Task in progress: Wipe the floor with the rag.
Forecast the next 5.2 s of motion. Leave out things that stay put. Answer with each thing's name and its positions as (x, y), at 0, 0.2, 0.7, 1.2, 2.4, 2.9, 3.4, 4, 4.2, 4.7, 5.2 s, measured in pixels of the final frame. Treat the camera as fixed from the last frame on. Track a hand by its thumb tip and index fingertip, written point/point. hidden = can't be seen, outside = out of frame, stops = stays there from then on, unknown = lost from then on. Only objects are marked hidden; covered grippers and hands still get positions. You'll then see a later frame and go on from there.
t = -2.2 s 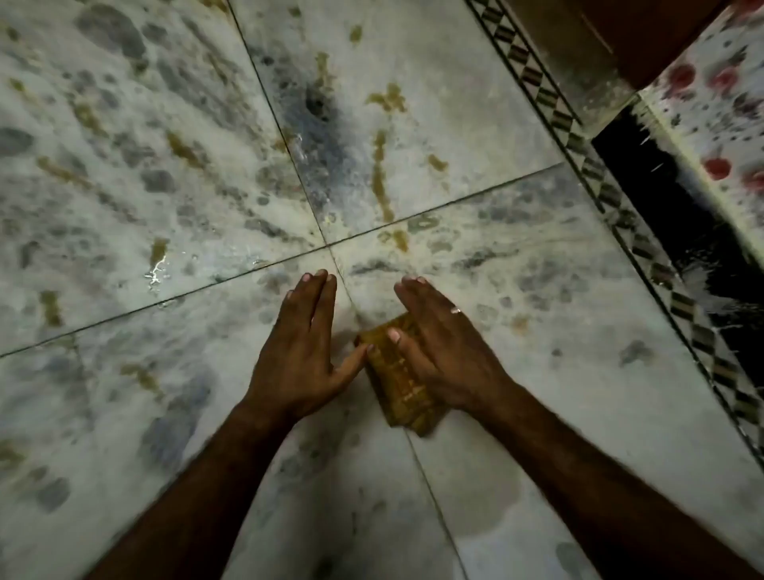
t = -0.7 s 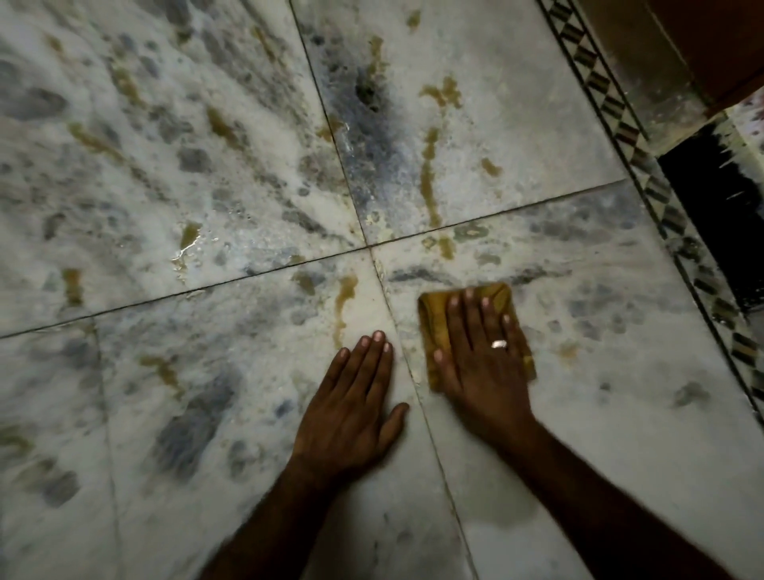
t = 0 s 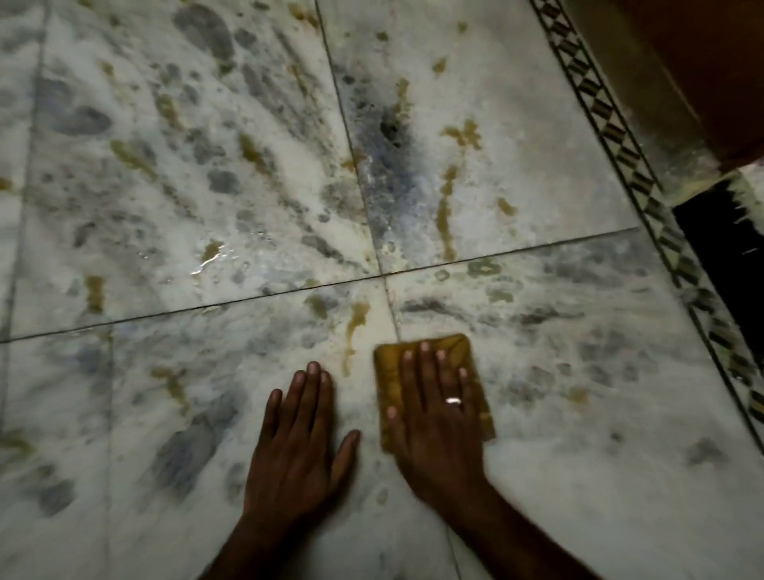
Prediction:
mustard yellow patterned rag: (431, 393) (404, 304) (320, 327) (308, 396) (181, 449) (178, 425) (95, 356) outside outside outside outside
left hand: (349, 426)/(319, 374) (333, 423)/(299, 371) (293, 418)/(259, 372) (253, 433)/(218, 390) (107, 507)/(49, 484) (42, 505)/outside outside outside outside outside outside
right hand: (396, 406)/(413, 354) (379, 311)/(387, 270) (300, 344)/(294, 296) (283, 423)/(279, 368) (175, 493)/(143, 440) (177, 457)/(158, 402) (101, 382)/(94, 327) outside outside outside outside

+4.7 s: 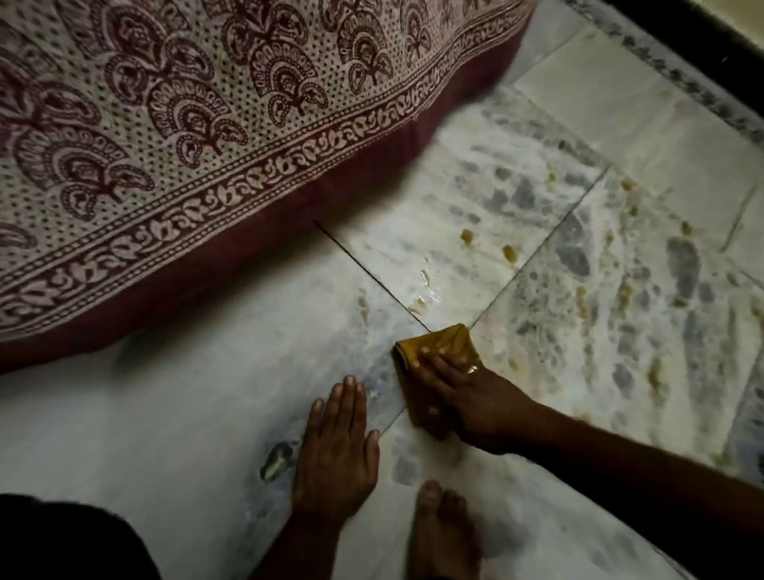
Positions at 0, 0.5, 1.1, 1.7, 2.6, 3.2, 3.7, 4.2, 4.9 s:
mustard yellow patterned rag: (441, 373) (421, 377) (475, 326) (493, 315) (495, 230) (486, 227) (504, 273) (535, 333) (491, 376)
left hand: (371, 433)/(353, 388) (368, 432)/(352, 391) (365, 350)/(337, 319) (394, 325)/(376, 293) (445, 257)/(436, 230) (449, 276)/(446, 245) (450, 278)/(450, 249) (460, 295)/(460, 264) (451, 332)/(455, 301)
right hand: (429, 398)/(420, 358) (400, 411)/(389, 361) (452, 342)/(456, 301) (471, 325)/(486, 291) (481, 231)/(485, 207) (469, 232)/(468, 203) (480, 279)/(493, 248) (510, 338)/(530, 306) (463, 382)/(469, 342)

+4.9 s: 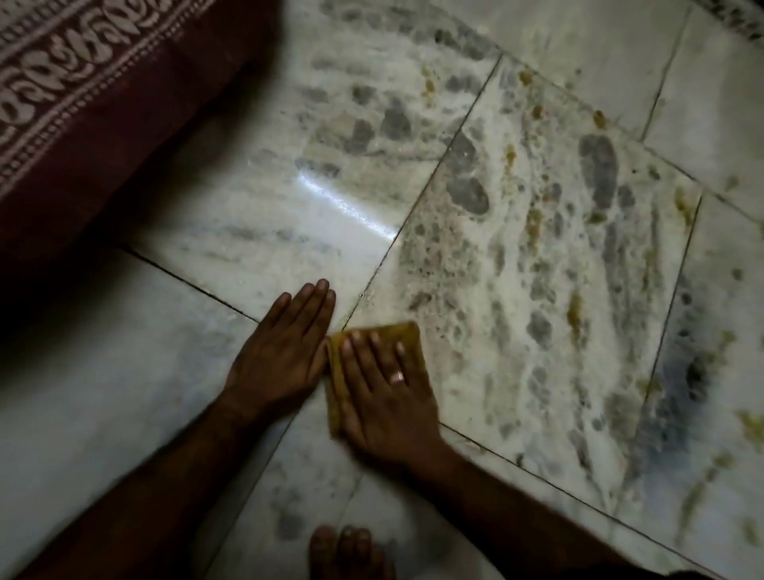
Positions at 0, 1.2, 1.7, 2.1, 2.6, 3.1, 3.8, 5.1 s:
mustard yellow patterned rag: (381, 377) (494, 388) (520, 463) (610, 519) (653, 519) (717, 546) (705, 579) (696, 468)
left hand: (324, 333)/(324, 290) (444, 377)/(437, 333) (479, 395)/(477, 348) (498, 409)/(493, 359) (556, 426)/(566, 384) (604, 437)/(625, 405) (603, 436)/(624, 402) (607, 439)/(618, 403)
right hand: (348, 394)/(348, 341) (470, 391)/(484, 345) (488, 469)/(507, 419) (581, 513)/(620, 488) (627, 509)/(669, 497) (702, 534)/(738, 530) (675, 561)/(716, 563) (680, 447)/(688, 437)

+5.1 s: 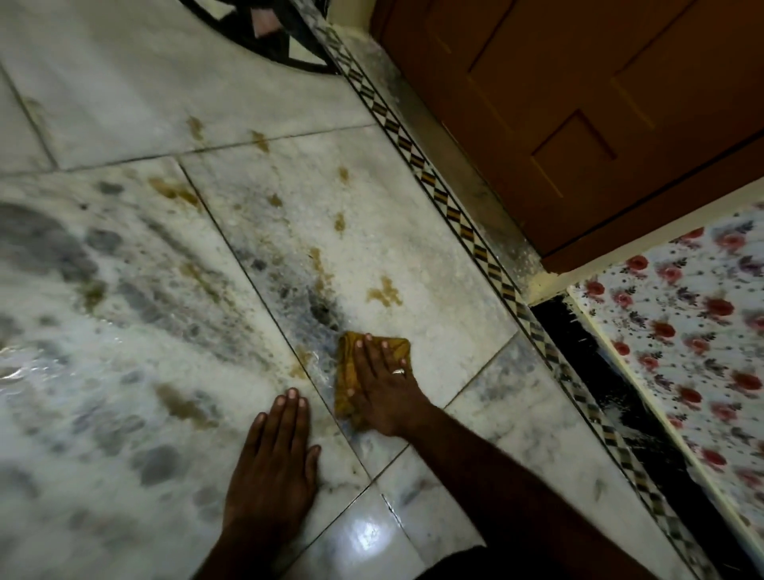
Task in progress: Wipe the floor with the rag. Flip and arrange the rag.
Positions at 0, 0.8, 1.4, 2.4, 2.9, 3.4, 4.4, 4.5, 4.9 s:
mustard yellow patterned rag: (375, 375) (346, 384) (376, 373) (357, 244) (327, 272) (388, 311) (385, 346) (391, 346) (399, 328)
left hand: (310, 447)/(295, 403) (311, 438)/(282, 404) (320, 423)/(283, 396) (325, 377)/(298, 347) (324, 378)/(297, 348) (323, 376)/(297, 345) (346, 363)/(317, 322) (355, 368)/(336, 315) (394, 338)/(381, 308)
right hand: (348, 388)/(361, 349) (333, 407)/(315, 370) (366, 404)/(358, 358) (346, 259)/(347, 228) (315, 290)/(305, 252) (375, 326)/(382, 292) (396, 364)/(370, 334) (401, 346)/(367, 323) (390, 285)/(380, 286)

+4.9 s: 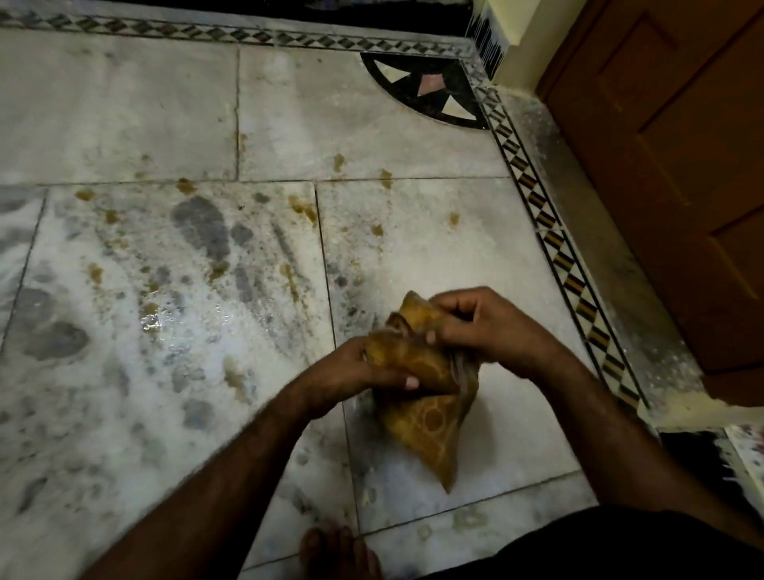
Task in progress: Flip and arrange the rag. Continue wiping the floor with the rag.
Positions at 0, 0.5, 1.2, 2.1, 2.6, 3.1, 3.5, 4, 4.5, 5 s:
mustard yellow patterned rag: (424, 380) (414, 322) (402, 345) (393, 340) (367, 384) (337, 397) (335, 415) (338, 366) (268, 343) (218, 345)
left hand: (415, 389)/(420, 354) (399, 352)/(402, 305) (402, 299)/(411, 284) (379, 329)/(374, 310) (344, 333)/(331, 332) (267, 428)/(241, 396) (243, 449)/(206, 418) (242, 450)/(203, 416) (181, 416)/(143, 391) (140, 385)/(101, 367)
right hand: (423, 331)/(416, 329) (457, 313)/(430, 276) (453, 280)/(420, 287) (414, 339)/(415, 312) (393, 336)/(393, 337) (317, 409)/(324, 363) (318, 442)/(313, 385) (316, 384)/(317, 335) (246, 362)/(236, 320) (197, 364)/(178, 327)

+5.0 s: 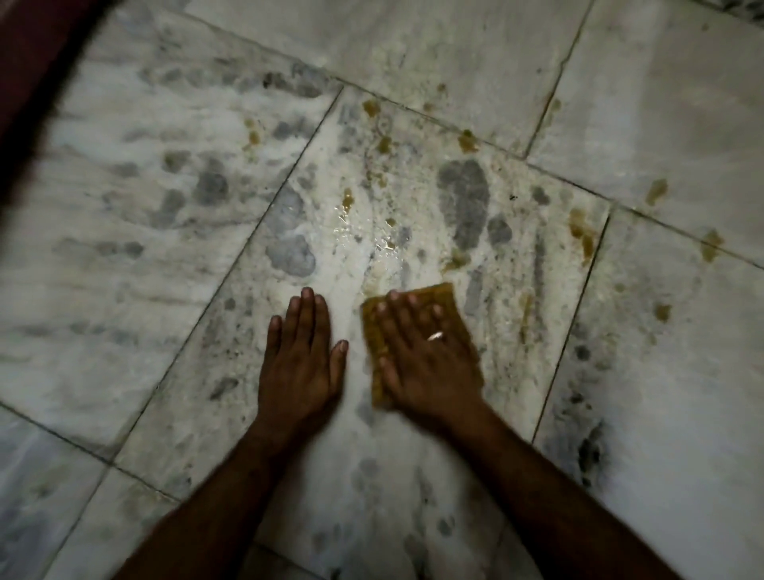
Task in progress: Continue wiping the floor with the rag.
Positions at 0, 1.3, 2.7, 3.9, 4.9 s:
mustard yellow patterned rag: (419, 346) (420, 266) (325, 214) (259, 144) (321, 173)
left hand: (335, 341)/(312, 300) (316, 309)/(302, 268) (281, 243)/(265, 213) (243, 216)/(223, 188) (247, 211)/(224, 182)
right hand: (390, 352)/(392, 303) (397, 273)/(411, 228) (297, 234)/(291, 191) (232, 158)/(219, 123) (292, 175)/(306, 141)

